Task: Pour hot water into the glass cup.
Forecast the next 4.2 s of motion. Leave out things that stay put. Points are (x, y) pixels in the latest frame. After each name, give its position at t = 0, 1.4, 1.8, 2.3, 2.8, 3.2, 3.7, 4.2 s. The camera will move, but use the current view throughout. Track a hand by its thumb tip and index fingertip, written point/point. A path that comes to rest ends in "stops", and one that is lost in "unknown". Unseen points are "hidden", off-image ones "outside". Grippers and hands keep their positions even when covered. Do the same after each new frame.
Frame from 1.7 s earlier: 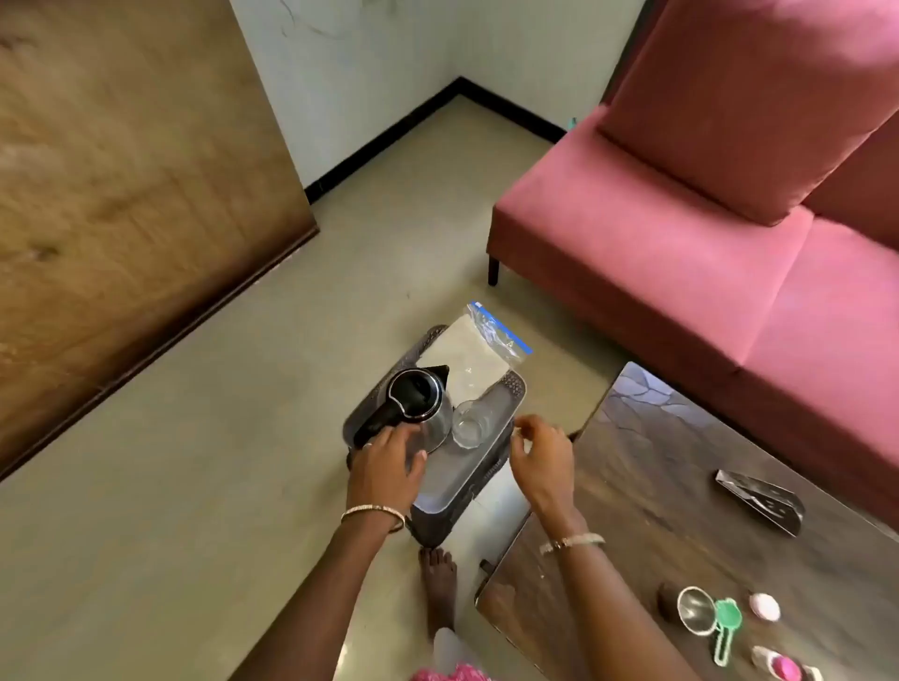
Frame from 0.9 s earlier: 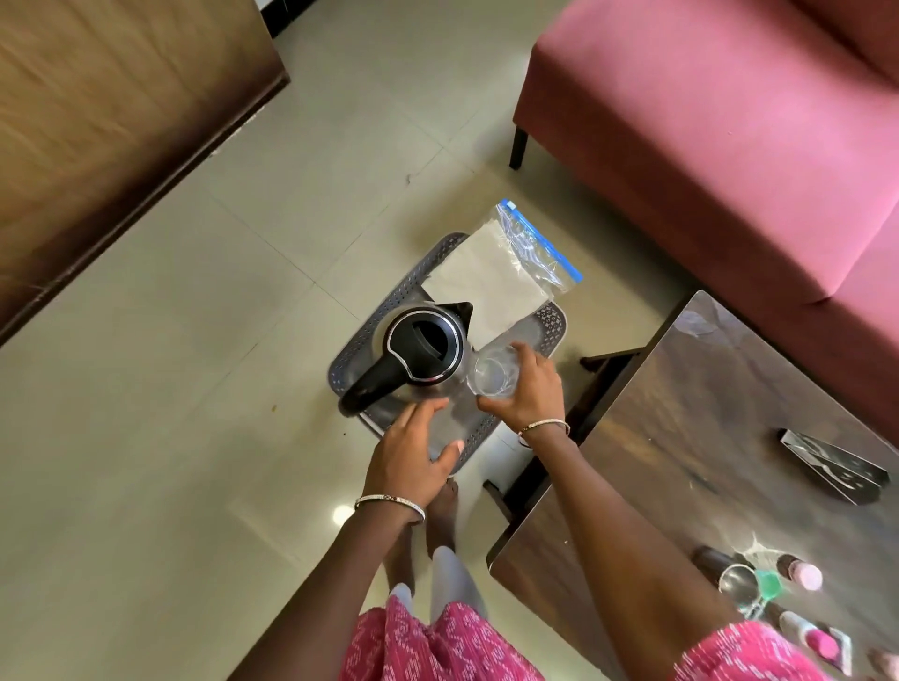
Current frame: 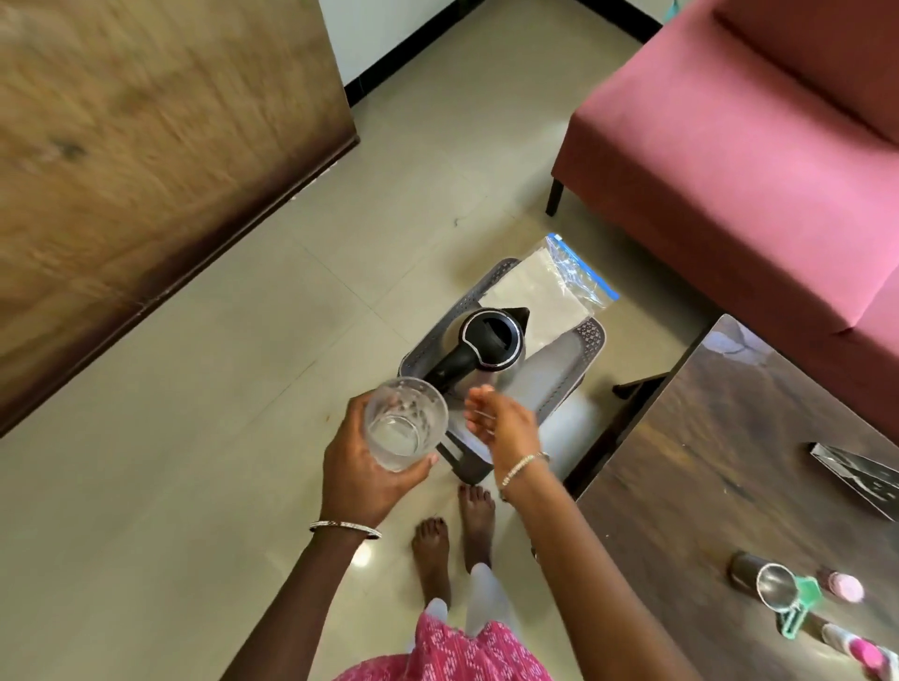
clear glass cup: (405, 423) (443, 368) (500, 383) (522, 384) (522, 384) (509, 385) (497, 379) (488, 381)
steel electric kettle with black handle: (485, 348) (583, 399) (674, 420) (697, 424) (705, 413) (690, 409) (667, 402) (648, 389)
left hand: (442, 461)/(393, 392) (480, 421)/(430, 339) (539, 437)/(485, 344) (549, 435)/(517, 341) (549, 436)/(517, 341) (534, 438)/(502, 345) (524, 432)/(492, 343) (517, 430)/(481, 344)
right hand: (479, 390)/(468, 397) (634, 436)/(652, 446) (748, 428)/(835, 457) (724, 415)/(868, 431) (688, 397)/(888, 403) (659, 397)/(866, 394) (629, 400)/(812, 389) (608, 388)/(784, 370)

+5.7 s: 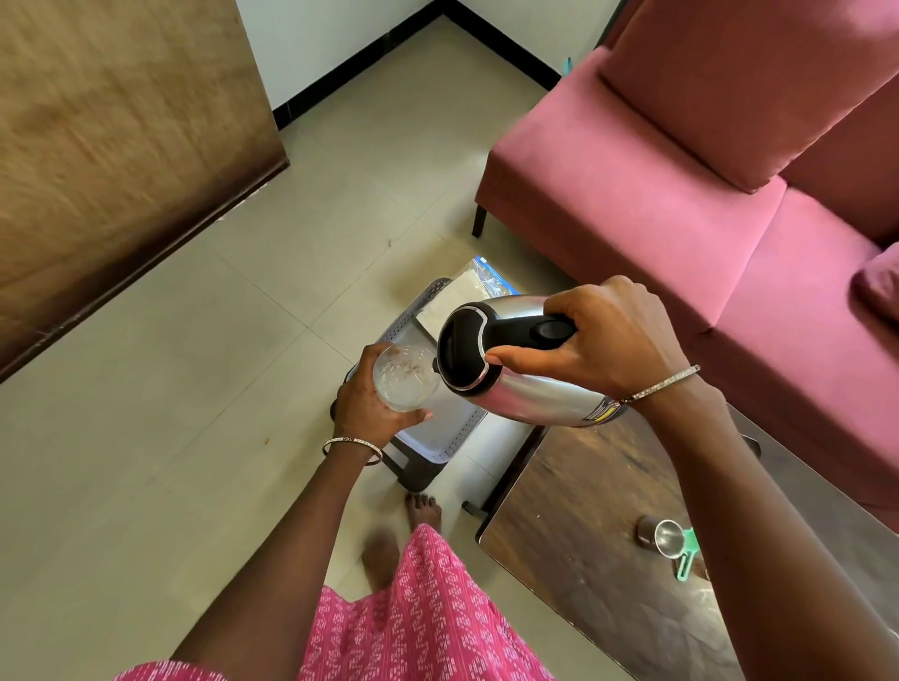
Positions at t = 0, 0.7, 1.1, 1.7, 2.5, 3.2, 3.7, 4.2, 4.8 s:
clear glass cup: (406, 376) (399, 379) (397, 380) (397, 379) (396, 379) (383, 371) (355, 374) (336, 375) (338, 380)
steel electric kettle with black handle: (527, 361) (519, 363) (517, 363) (517, 359) (513, 359) (494, 377) (450, 384) (414, 355) (414, 367)
left hand: (435, 415)/(395, 350) (430, 420)/(392, 354) (429, 418)/(391, 355) (429, 417)/(392, 355) (429, 417)/(393, 355) (415, 413)/(379, 349) (391, 412)/(353, 351) (374, 410)/(333, 353) (375, 416)/(333, 357)
right hand: (489, 359)/(595, 336) (477, 362)/(579, 340) (475, 363)/(575, 339) (475, 356)/(579, 334) (469, 357)/(569, 333) (497, 352)/(561, 371) (472, 356)/(480, 399) (412, 363)/(419, 373) (398, 398)/(409, 407)

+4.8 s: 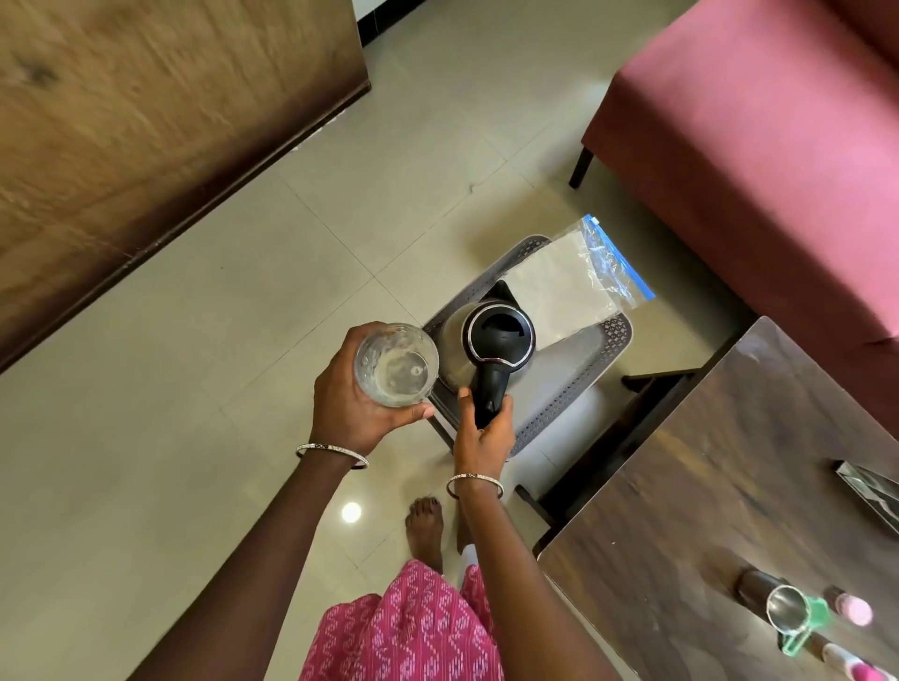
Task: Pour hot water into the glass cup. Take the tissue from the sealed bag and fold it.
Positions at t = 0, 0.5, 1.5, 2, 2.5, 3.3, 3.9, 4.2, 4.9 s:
clear glass cup: (396, 365) (455, 425) outside outside outside outside outside stops
left hand: (436, 417)/(393, 335) (498, 506)/(464, 395) outside outside outside outside outside outside outside
right hand: (466, 389)/(477, 400) (538, 443)/(552, 429) outside outside outside outside outside outside outside

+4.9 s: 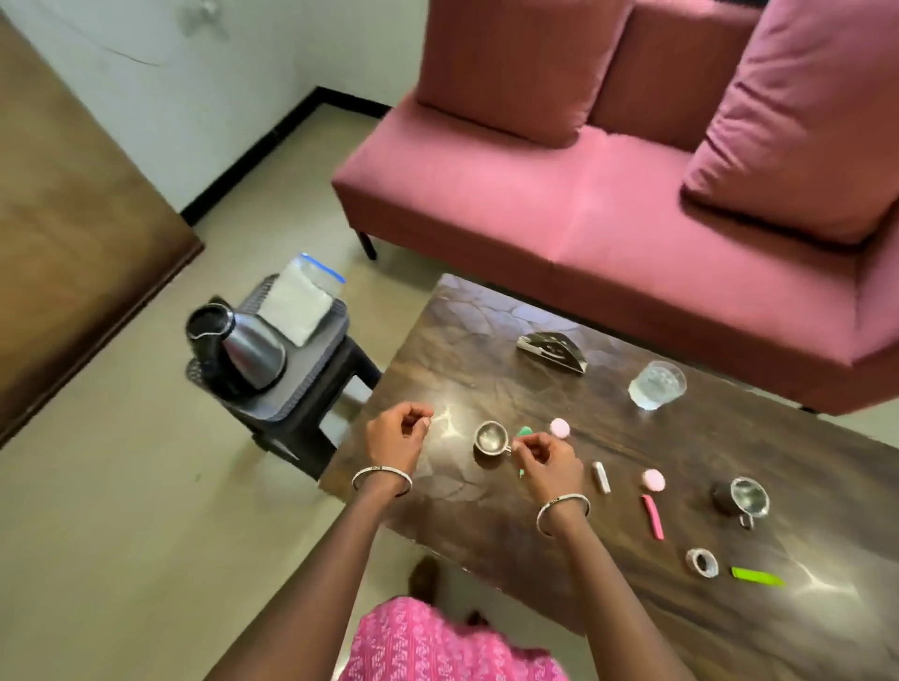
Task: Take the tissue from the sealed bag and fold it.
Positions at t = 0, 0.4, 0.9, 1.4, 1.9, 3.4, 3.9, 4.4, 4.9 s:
clear zip bag of tissues with blue seal: (301, 299) (301, 299) (301, 299) (314, 298) (294, 263) (457, 301) (443, 300) (451, 324) (468, 337)
left hand: (424, 421)/(434, 416) (283, 351)/(289, 346) (252, 276)/(259, 268) (259, 266)/(264, 261) (263, 235)/(264, 224) (417, 246)/(430, 256) (425, 251)/(435, 263) (438, 268)/(423, 277) (447, 304)/(449, 314)
right hand: (517, 445)/(515, 447) (393, 374)/(386, 371) (332, 282)/(333, 281) (339, 286)/(344, 294) (315, 258)/(319, 261) (540, 312)/(539, 308) (487, 291)/(492, 274) (461, 311)/(472, 316) (468, 325)/(483, 340)

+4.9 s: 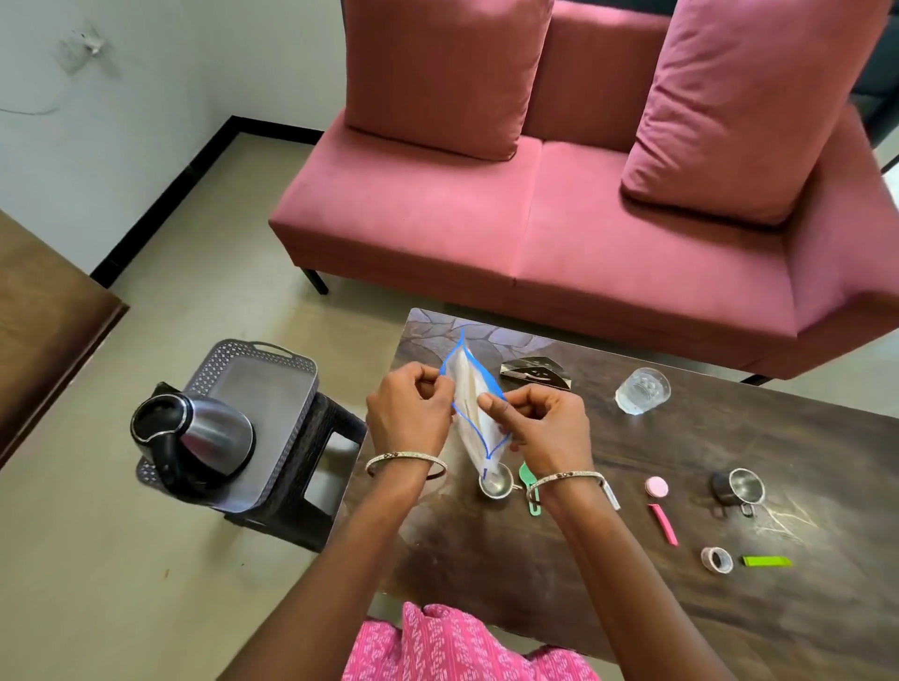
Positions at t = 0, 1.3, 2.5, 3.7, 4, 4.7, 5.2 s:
left hand: (448, 379)/(450, 387) (389, 367)/(399, 390) (414, 397)/(423, 386) (419, 398)/(438, 398) (413, 401)/(426, 395) (417, 412)/(424, 402) (428, 414)/(424, 396)
right hand: (476, 399)/(494, 411) (489, 412)/(491, 356) (507, 394)/(516, 395) (499, 380)/(493, 385) (508, 374)/(506, 365) (504, 382)/(507, 375) (528, 383)/(515, 373)

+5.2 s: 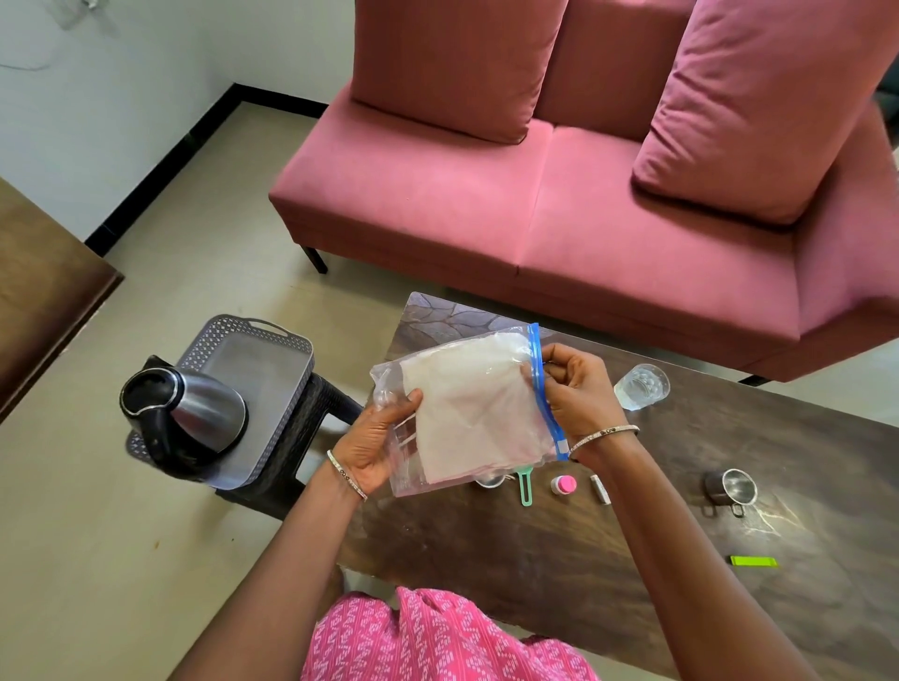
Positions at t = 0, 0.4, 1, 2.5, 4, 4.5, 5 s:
clear zip bag of tissues with blue seal: (468, 410) (469, 403) (471, 399) (475, 386) (441, 412) (398, 421) (421, 396)
white tissue sheet: hidden hidden (481, 390) (486, 373) (524, 334) (590, 339) (518, 420)
left hand: (424, 401)/(421, 382) (424, 389)/(429, 381) (434, 401)/(446, 388) (436, 386)/(457, 378) (417, 417)/(431, 406) (376, 424)/(394, 413) (387, 405)/(411, 391)
right hand: (528, 375)/(516, 364) (551, 367)/(539, 354) (532, 351)/(529, 347) (530, 317)/(535, 317) (603, 263)/(607, 265) (670, 239)/(672, 237) (479, 351)/(472, 347)

